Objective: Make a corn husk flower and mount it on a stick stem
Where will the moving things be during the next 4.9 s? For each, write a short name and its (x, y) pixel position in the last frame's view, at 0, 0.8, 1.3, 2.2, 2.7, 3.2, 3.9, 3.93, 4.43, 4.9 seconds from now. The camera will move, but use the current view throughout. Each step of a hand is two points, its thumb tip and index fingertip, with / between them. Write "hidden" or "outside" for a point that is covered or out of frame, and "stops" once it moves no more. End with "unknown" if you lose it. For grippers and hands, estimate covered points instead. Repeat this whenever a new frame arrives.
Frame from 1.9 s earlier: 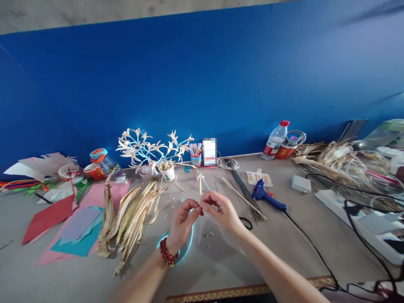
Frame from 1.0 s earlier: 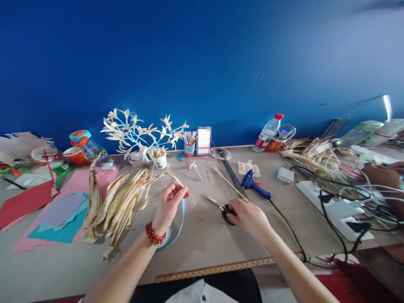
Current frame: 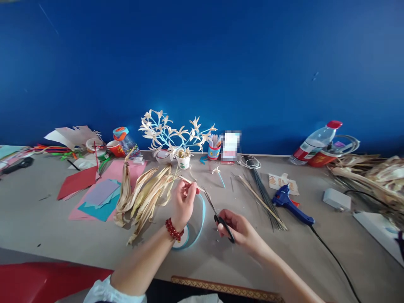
black-handled scissors: (217, 218) (219, 213) (222, 213) (221, 212) (221, 212) (223, 211) (225, 214) (225, 214) (223, 216) (224, 218)
thin corn husk strip: (191, 183) (194, 185) (195, 184) (195, 196) (197, 200) (197, 201) (204, 186) (204, 186) (206, 183) (208, 186)
left hand: (195, 183)/(195, 189) (202, 188)/(203, 192) (203, 189)/(205, 191) (208, 193)/(209, 195) (210, 196)/(210, 198) (209, 196)/(210, 200) (214, 197)/(212, 201) (213, 196)/(212, 202) (214, 199)/(212, 205) (214, 200)/(211, 206)
right hand: (216, 225)/(221, 227) (218, 218)/(222, 224) (221, 219)/(225, 224) (221, 217)/(220, 223) (222, 216)/(219, 222) (221, 215)/(222, 222) (225, 221)/(229, 223) (224, 221)/(229, 223) (223, 223)/(228, 226) (221, 225)/(229, 228)

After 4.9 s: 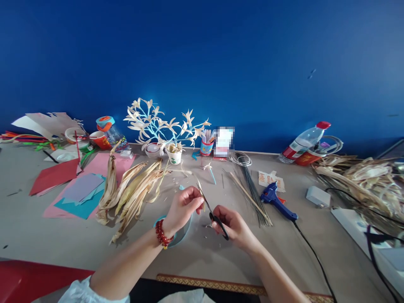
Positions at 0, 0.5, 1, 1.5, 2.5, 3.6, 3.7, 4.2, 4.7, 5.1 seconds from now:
black-handled scissors: (213, 215) (214, 215) (218, 215) (231, 208) (226, 205) (214, 215) (214, 215) (215, 216) (220, 214) (219, 212)
thin corn husk strip: (198, 183) (199, 181) (202, 182) (210, 216) (206, 203) (202, 194) stops
left hand: (204, 197)/(201, 203) (204, 197)/(201, 203) (203, 199)/(202, 204) (214, 214)/(210, 214) (208, 199)/(206, 203) (202, 193)/(201, 197) (202, 193)/(201, 197) (202, 193)/(202, 196) (203, 192)/(204, 198) (204, 194)/(207, 200)
right hand: (210, 223)/(218, 224) (210, 223)/(219, 224) (212, 221)/(223, 222) (217, 216)/(224, 209) (215, 211)/(221, 210) (209, 223)/(218, 223) (210, 223)/(218, 223) (209, 224)/(220, 223) (210, 216)/(222, 218) (215, 216)/(225, 216)

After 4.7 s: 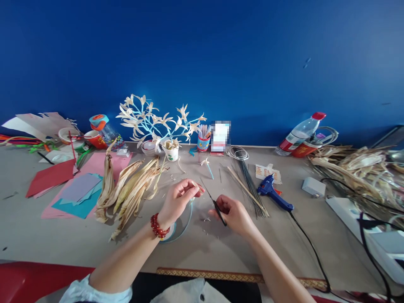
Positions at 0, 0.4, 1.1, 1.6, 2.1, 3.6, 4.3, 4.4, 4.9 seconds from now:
thin corn husk strip: (200, 188) (200, 189) (201, 191) (198, 186) (203, 194) (205, 194) stops
left hand: (199, 187)/(200, 192) (200, 188)/(203, 194) (200, 190)/(200, 193) (199, 187)/(198, 192) (204, 194)/(202, 198) (203, 194)/(204, 196) stops
right hand: (207, 210)/(220, 211) (213, 210)/(223, 209) (203, 196)/(205, 202) (229, 193)/(225, 194) (206, 191)/(208, 195) (209, 196)/(209, 199) (209, 194)/(210, 196) (211, 192)/(213, 194) (210, 193)/(213, 195)

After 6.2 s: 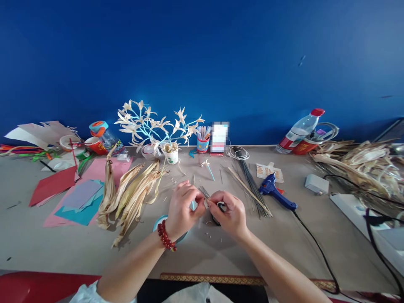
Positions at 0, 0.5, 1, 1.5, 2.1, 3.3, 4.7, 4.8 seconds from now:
thin corn husk strip: (206, 203) (209, 198) (210, 199) (207, 199) (201, 200) (203, 200) (204, 198) (192, 193)
left hand: (201, 198)/(202, 202) (203, 198)/(205, 201) (203, 200)/(205, 202) (201, 201)/(204, 205) (198, 200)/(201, 207) (200, 200)/(202, 208) (195, 196)/(198, 202) (193, 193)/(196, 198)
right hand: (209, 199)/(212, 205) (212, 198)/(214, 204) (215, 199)/(216, 204) (212, 200)/(212, 203) (223, 190)/(221, 193) (217, 193)/(215, 197) (215, 201)/(214, 207) (218, 199)/(218, 205)

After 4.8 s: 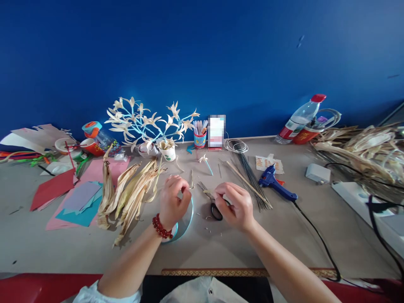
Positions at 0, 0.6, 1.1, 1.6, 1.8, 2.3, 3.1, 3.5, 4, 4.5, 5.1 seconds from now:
thin corn husk strip: (189, 190) (204, 196) (203, 195) (202, 195) (203, 197) (204, 195) (204, 191) (205, 194) (206, 195) (205, 198) (207, 199)
left hand: (190, 190)/(193, 195) (199, 198)/(201, 206) (198, 197)/(201, 204) (196, 197)/(199, 204) (198, 197)/(200, 205) (197, 196)/(201, 201) (197, 194)/(200, 198) (197, 197)/(200, 203) (195, 195)/(204, 190) (199, 194)/(199, 201) (196, 196)/(195, 202)
right hand: (215, 195)/(215, 202) (208, 197)/(208, 203) (210, 196)/(207, 197) (214, 191)/(211, 191) (210, 194)/(208, 199) (210, 194)/(209, 198) (210, 194)/(210, 198) (211, 192)/(211, 196) (210, 194)/(211, 200) (213, 194)/(211, 200) (215, 193)/(216, 199)

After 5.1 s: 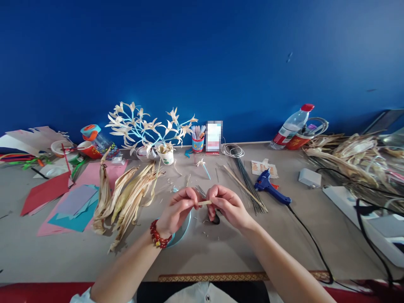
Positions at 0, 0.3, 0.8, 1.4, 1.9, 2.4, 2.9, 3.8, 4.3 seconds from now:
thin corn husk strip: (205, 203) (205, 204) (211, 204) (209, 206) (205, 209) (206, 206) (193, 188) (196, 175) (196, 177)
left hand: (194, 199)/(193, 206) (199, 202)/(200, 204) (196, 203)/(196, 209) (194, 204)/(195, 209) (204, 209)/(201, 213) (200, 205)/(197, 209) (186, 191)/(186, 196) (194, 174)/(196, 176) (186, 173)/(191, 170)
right hand: (212, 197)/(214, 203) (210, 198)/(211, 204) (215, 198)/(218, 203) (214, 199)/(217, 204) (206, 209)/(209, 212) (213, 202)/(213, 204) (211, 193)/(214, 196) (209, 193)/(207, 192) (211, 190)/(208, 187)

